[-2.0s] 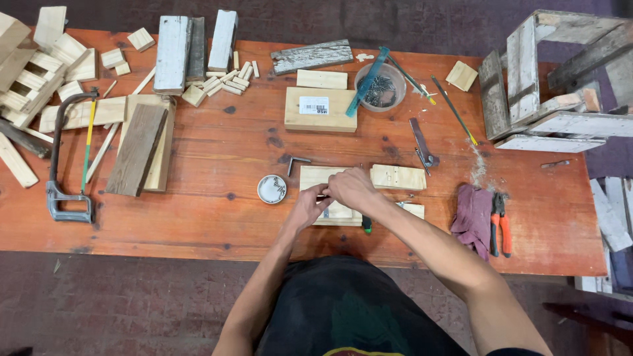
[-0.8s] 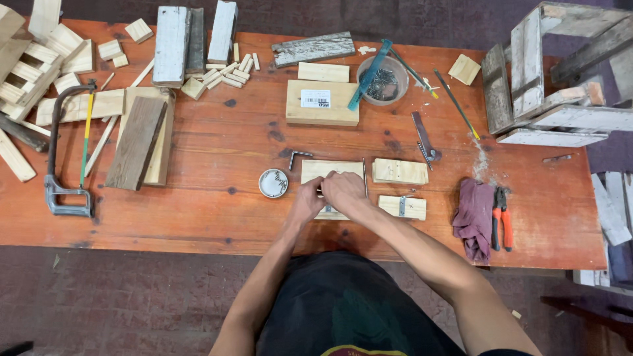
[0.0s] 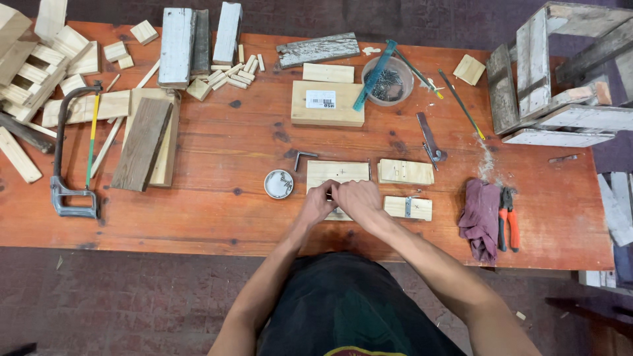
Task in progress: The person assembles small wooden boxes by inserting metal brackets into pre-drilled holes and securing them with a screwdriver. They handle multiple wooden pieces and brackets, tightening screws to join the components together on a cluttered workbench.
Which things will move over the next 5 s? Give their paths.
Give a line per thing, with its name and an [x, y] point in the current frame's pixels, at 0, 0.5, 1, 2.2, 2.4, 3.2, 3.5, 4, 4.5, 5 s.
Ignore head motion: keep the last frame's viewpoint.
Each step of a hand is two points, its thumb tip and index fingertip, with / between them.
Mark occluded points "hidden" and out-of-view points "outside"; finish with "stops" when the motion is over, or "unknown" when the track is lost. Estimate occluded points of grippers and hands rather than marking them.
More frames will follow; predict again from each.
yellow and black screwdriver: [329, 195] [331, 193] [331, 195] [331, 194] [332, 191] [340, 199] [345, 200] [336, 196] [341, 192] [336, 189]
left hand: [341, 200]/[340, 192] [339, 199]/[340, 199] [336, 198]/[338, 193] [336, 199]/[333, 199] [336, 196]/[336, 195] [323, 219]/[322, 196] stops
right hand: [333, 189]/[348, 200] [345, 192]/[347, 192] [334, 190]/[348, 189] [346, 201]/[341, 194] [342, 192]/[347, 182] [353, 207]/[348, 207] [345, 202]/[359, 202] [345, 203]/[340, 201] [345, 200]/[348, 194] [344, 196]/[340, 192]

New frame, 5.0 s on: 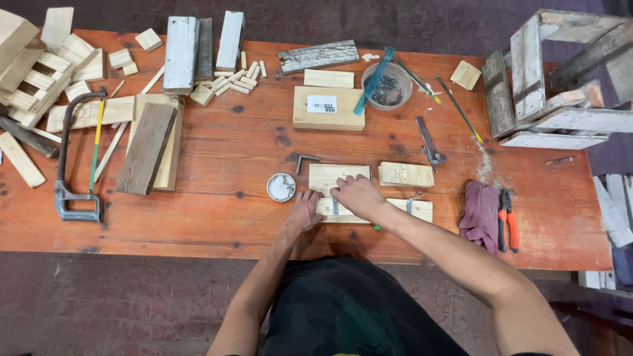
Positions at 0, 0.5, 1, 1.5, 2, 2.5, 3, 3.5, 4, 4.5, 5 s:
yellow and black screwdriver: [337, 190] [342, 193] hidden hidden hidden [377, 192] [356, 192] stops
left hand: [325, 220]/[323, 198] [325, 220]/[322, 198] [324, 220]/[322, 197] [324, 220]/[322, 197] [323, 217]/[322, 196] [320, 218]/[319, 196] [302, 183]/[297, 185] [279, 188]/[280, 184] [283, 188]/[285, 183] [286, 190]/[291, 187] [297, 186]/[299, 183]
right hand: [345, 197]/[341, 192] [348, 197]/[351, 191] [345, 203]/[352, 203] [349, 195]/[350, 195] [344, 195]/[351, 199] [382, 195]/[382, 192] [360, 201]/[363, 194] [357, 205]/[363, 194] [356, 210]/[363, 198] [338, 216]/[346, 203] [342, 221]/[345, 204]

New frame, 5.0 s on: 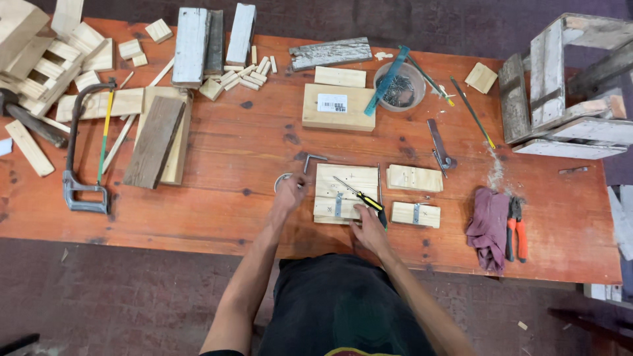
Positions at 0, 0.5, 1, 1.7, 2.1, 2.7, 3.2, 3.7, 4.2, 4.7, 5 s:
yellow and black screwdriver: [362, 196] [362, 196] [362, 196] [362, 196] [361, 194] [374, 189] [351, 207] [348, 207] stops
left hand: [307, 185]/[308, 183] [335, 213]/[336, 207] [337, 213]/[338, 209] stops
right hand: [350, 223]/[354, 206] [345, 220]/[342, 212] [346, 218]/[341, 214] [347, 217]/[342, 215] [366, 202]/[368, 193] [373, 193]/[374, 185] [353, 213]/[350, 200] [349, 214]/[348, 204] [349, 212]/[347, 203] [350, 208]/[350, 202] [346, 211]/[354, 202]

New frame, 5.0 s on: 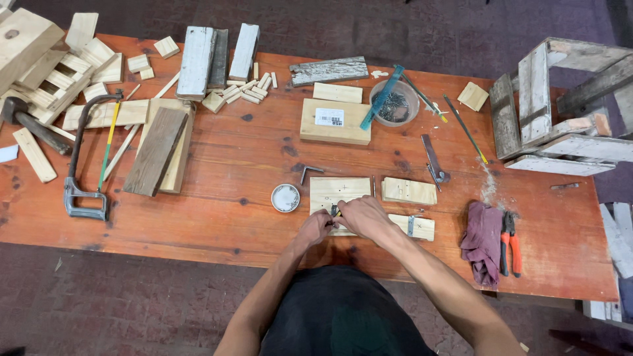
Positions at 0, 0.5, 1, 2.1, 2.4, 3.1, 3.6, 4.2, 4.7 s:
left hand: [334, 227]/[334, 224] [333, 231]/[333, 215] [340, 222]/[337, 211] [338, 221]/[335, 212] [337, 224]/[336, 221] [342, 226]/[338, 213] [339, 220]/[338, 220] [346, 225]/[339, 216] [340, 222]/[342, 217]
right hand: [338, 220]/[346, 212] [338, 218]/[350, 213] [334, 222]/[344, 208] [339, 219]/[334, 206] [336, 220]/[341, 214] [333, 211]/[351, 221] [352, 215]/[348, 213] [335, 209]/[354, 219] [345, 213]/[350, 212]

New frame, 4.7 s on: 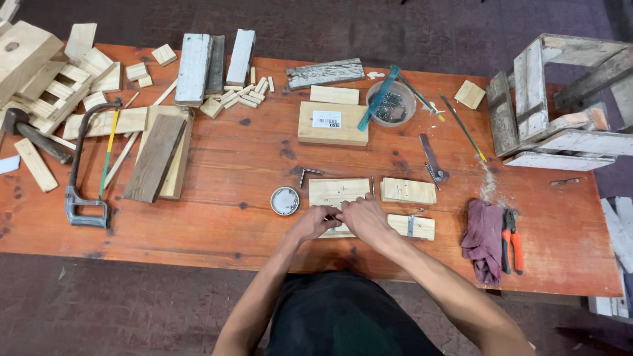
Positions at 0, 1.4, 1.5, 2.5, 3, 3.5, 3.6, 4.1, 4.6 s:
right hand: [344, 214]/[349, 213] [328, 222]/[345, 227] [333, 224]/[350, 228] [328, 219]/[345, 228] [342, 234]/[343, 225] [326, 223]/[345, 237] [325, 228]/[339, 222] [331, 219]/[345, 228] [343, 232]/[341, 222]

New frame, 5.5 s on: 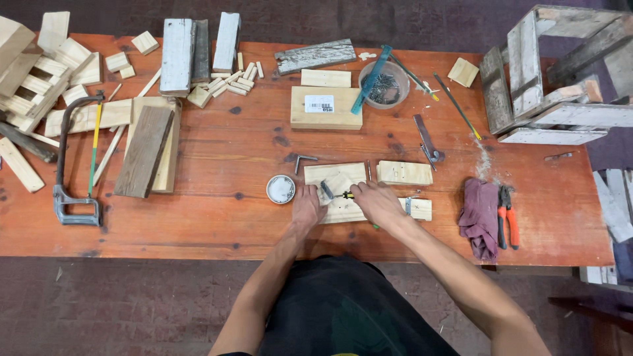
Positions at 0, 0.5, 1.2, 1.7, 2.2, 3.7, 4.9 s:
right hand: [358, 200]/[357, 192] [367, 202]/[362, 194] [360, 208]/[366, 203] [361, 208]/[355, 204] [349, 206]/[367, 218] [368, 204]/[355, 197] [360, 204]/[360, 198]

